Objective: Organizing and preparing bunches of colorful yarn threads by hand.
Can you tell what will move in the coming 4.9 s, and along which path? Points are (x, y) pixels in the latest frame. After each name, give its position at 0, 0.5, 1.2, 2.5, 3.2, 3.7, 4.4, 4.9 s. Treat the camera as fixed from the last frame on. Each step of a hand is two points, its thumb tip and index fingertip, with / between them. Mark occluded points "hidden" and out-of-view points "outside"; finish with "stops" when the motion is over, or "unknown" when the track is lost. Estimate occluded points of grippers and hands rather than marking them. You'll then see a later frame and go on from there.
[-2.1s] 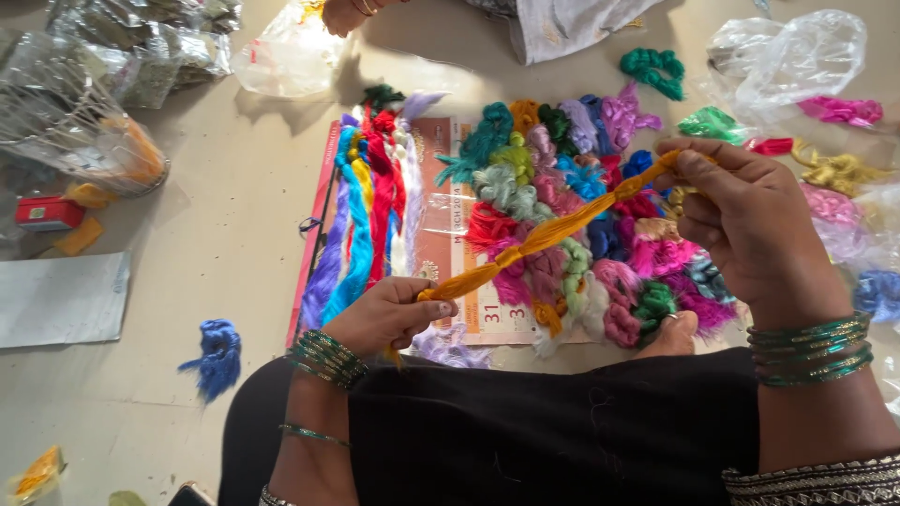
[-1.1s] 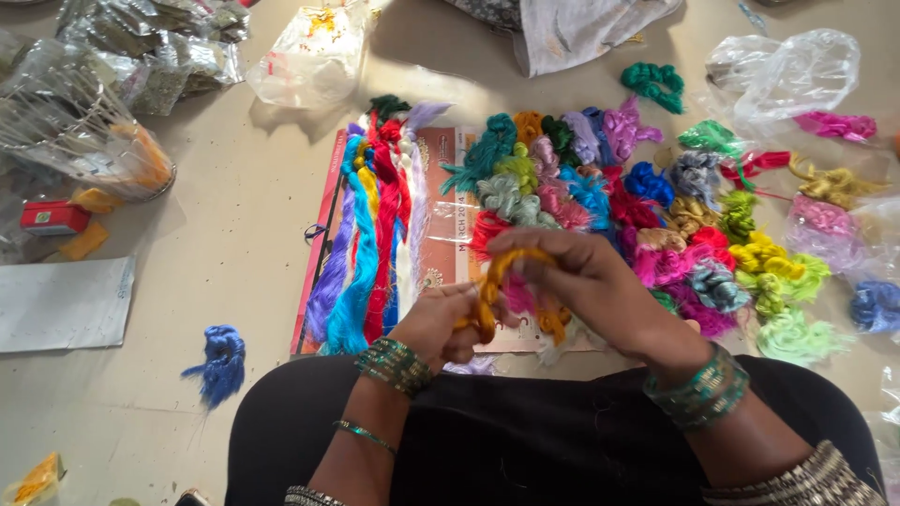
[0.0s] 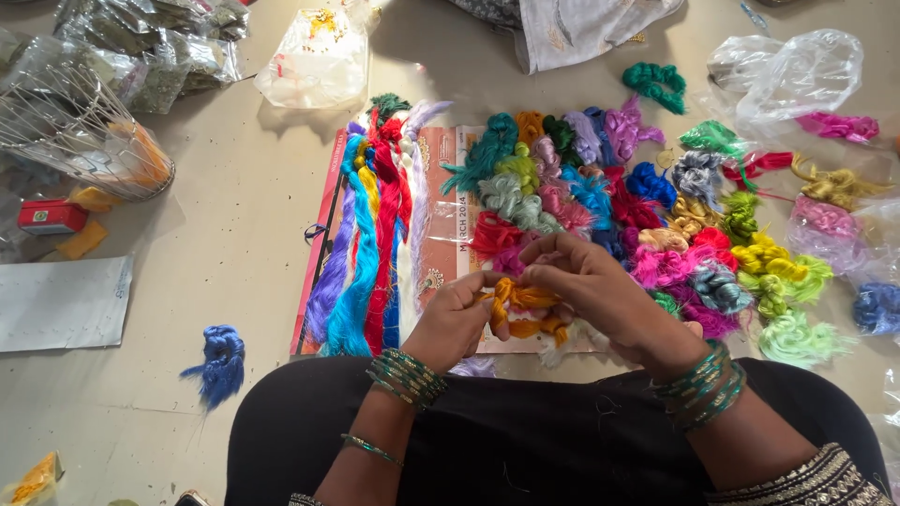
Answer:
golden orange thread bunch: (522, 302) (519, 300) (498, 275) (482, 282) (512, 297) (498, 293) (504, 285) (503, 284)
left hand: (492, 302)/(513, 283) (488, 292)/(501, 302) (483, 287)/(497, 296) (455, 272)/(472, 286) (499, 295)/(511, 322) (499, 290)/(508, 291) (502, 289)/(495, 280) (484, 269)/(494, 262)
right hand: (532, 273)/(524, 267) (543, 260)/(527, 255) (525, 281)/(508, 265) (531, 316)/(523, 302) (526, 274)/(504, 268) (516, 281)/(503, 281) (521, 281)/(511, 288) (516, 280)/(498, 267)

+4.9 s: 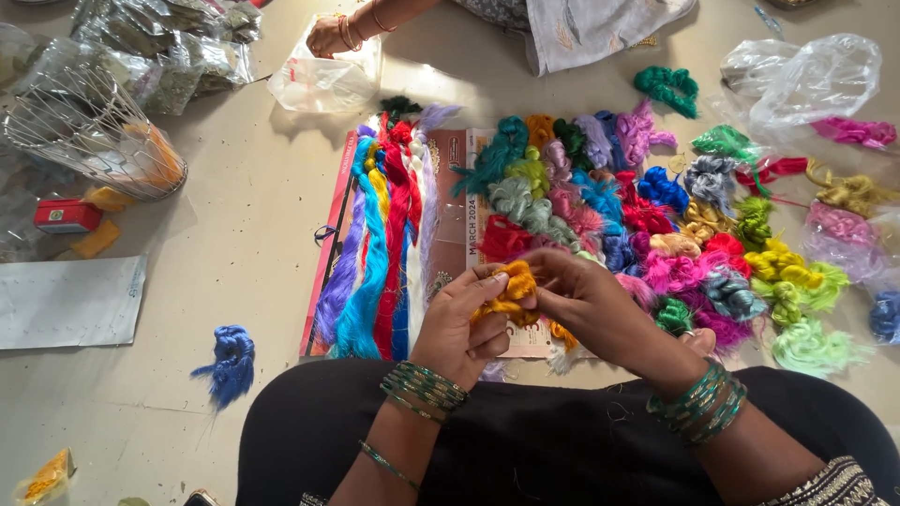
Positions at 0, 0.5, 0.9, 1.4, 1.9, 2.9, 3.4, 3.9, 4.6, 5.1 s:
golden orange thread bunch: (512, 291) (512, 284) (516, 282) (510, 282) (508, 294) (757, 302) stops
long red thread bunch: (395, 222) (395, 222) (395, 222) (395, 222) (395, 222) (395, 222) (395, 222) (395, 222) (400, 241) (402, 207)
left hand: (493, 276)/(503, 269) (487, 280)/(493, 269) (491, 285)/(481, 258) (482, 281)/(484, 254) (470, 285)/(471, 255) (299, 246)/(301, 234) (380, 262)/(381, 250) (406, 267)/(414, 260) (414, 261)/(426, 255) (403, 258)/(411, 252)
right hand: (526, 287)/(508, 275) (536, 287)/(526, 272) (548, 278)/(539, 266) (551, 270)/(536, 270) (539, 289)/(525, 283) (745, 222)/(743, 210) (421, 236)/(418, 229) (397, 185)/(391, 161) (423, 176)/(424, 161) (447, 154)/(439, 144)

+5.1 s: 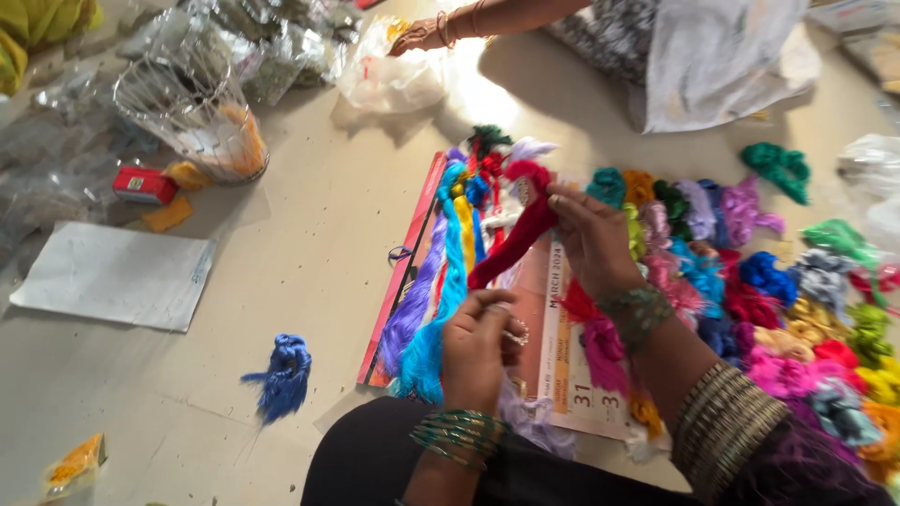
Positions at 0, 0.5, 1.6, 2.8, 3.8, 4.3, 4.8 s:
long red thread bunch: (510, 249) (579, 341) (651, 340) (824, 349) outside (735, 388) (728, 399)
left hand: (508, 306)/(516, 301) (583, 306)/(579, 286) (607, 336)/(606, 312) (600, 398)/(602, 398) (688, 395)/(677, 323) (702, 364)/(705, 336) (708, 338)/(692, 293)
right hand: (565, 199)/(556, 187) (616, 326)/(603, 306) (717, 312)/(698, 304) outside (887, 312)/(867, 297) (723, 357)/(716, 329) (755, 316)/(664, 287)

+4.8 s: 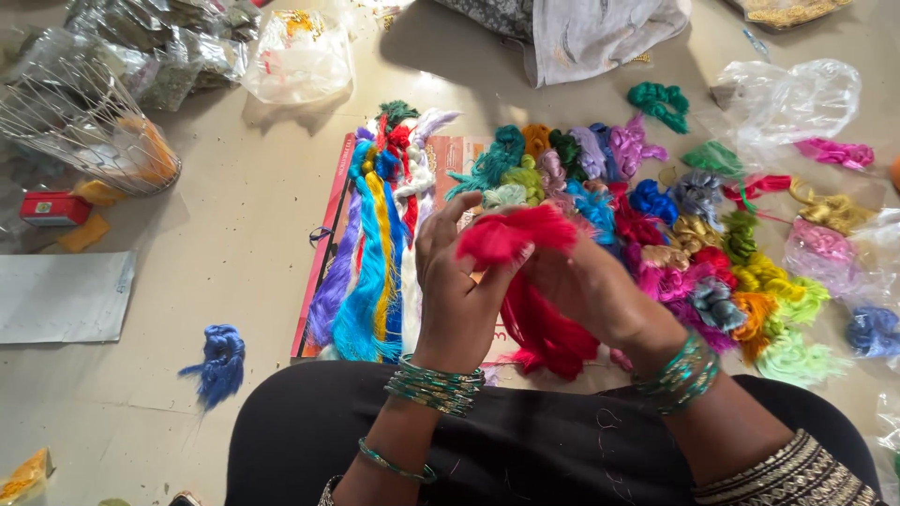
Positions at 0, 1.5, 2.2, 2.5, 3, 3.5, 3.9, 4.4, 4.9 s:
long red thread bunch: (527, 295) (345, 288) (332, 268) (505, 259) (512, 248) (502, 243) (503, 240) (486, 241) (494, 248)
left hand: (525, 252)/(514, 217) (122, 222)/(172, 233) (313, 208)/(325, 218) (486, 268)/(475, 198) (506, 265)/(503, 227) (490, 255)/(487, 233) (483, 252)/(485, 232) (461, 251)/(463, 240) (472, 252)/(470, 239)
right hand: (554, 225)/(498, 217) (497, 323)/(519, 339) (536, 295)/(535, 287) (500, 294)/(488, 240) (527, 243)/(511, 238) (546, 238)/(532, 219) (551, 231)/(535, 210) (549, 236)/(534, 207) (524, 247)/(517, 200)

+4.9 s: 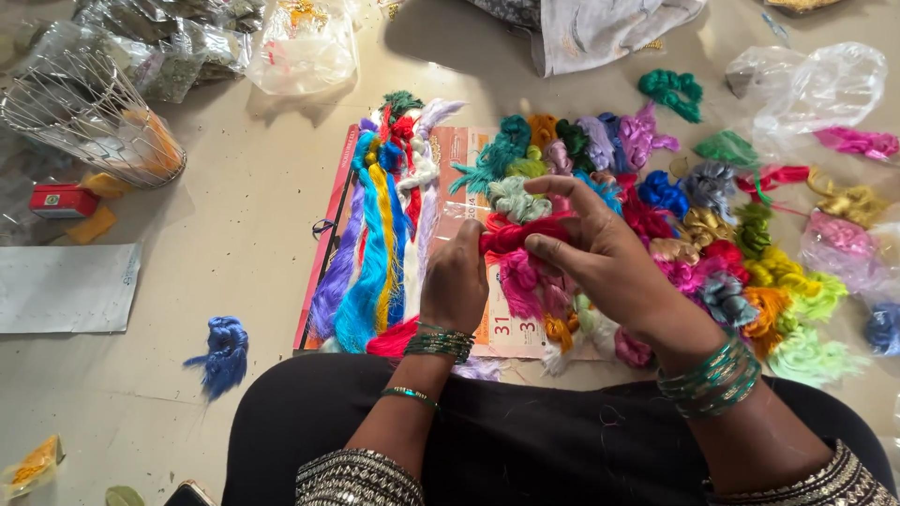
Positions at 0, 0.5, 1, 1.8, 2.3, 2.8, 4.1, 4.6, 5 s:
long red thread bunch: (502, 240) (504, 244) (510, 251) (532, 244) (529, 263) (550, 249) (622, 279) (540, 253) (541, 214)
left hand: (480, 245)/(478, 232) (477, 248)/(475, 233) (490, 254)/(490, 231) (518, 260)/(516, 230) (534, 312)/(519, 249) (535, 274)/(533, 244) (534, 358)/(540, 304) (571, 282)/(565, 211) (514, 260)/(511, 240)
right hand: (533, 239)/(526, 192) (559, 248)/(544, 217) (502, 274)/(500, 228) (519, 254)/(518, 240) (560, 227)/(561, 216) (533, 261)/(537, 250) (684, 195)/(685, 180) (537, 258)/(532, 233) (600, 134)/(601, 127)

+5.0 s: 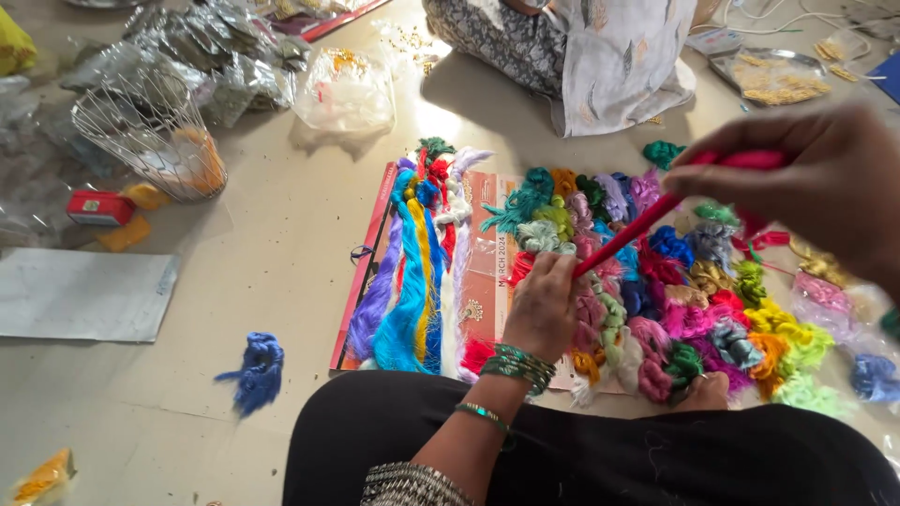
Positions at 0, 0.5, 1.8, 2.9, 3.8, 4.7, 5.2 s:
long red thread bunch: (619, 242) (642, 264) (641, 283) (642, 293) (664, 289) (674, 275) (740, 203)
left hand: (578, 284)/(576, 266) (563, 343)/(560, 335) (603, 314)/(615, 326) (704, 336)/(636, 208) (614, 298)/(608, 292) (580, 315)/(591, 330) (576, 307)/(576, 318)
right hand: (693, 177)/(689, 173) (735, 180)/(732, 168) (695, 261)/(685, 254) (672, 268)/(667, 250) (748, 308)/(747, 295) (825, 262)/(803, 235) unknown

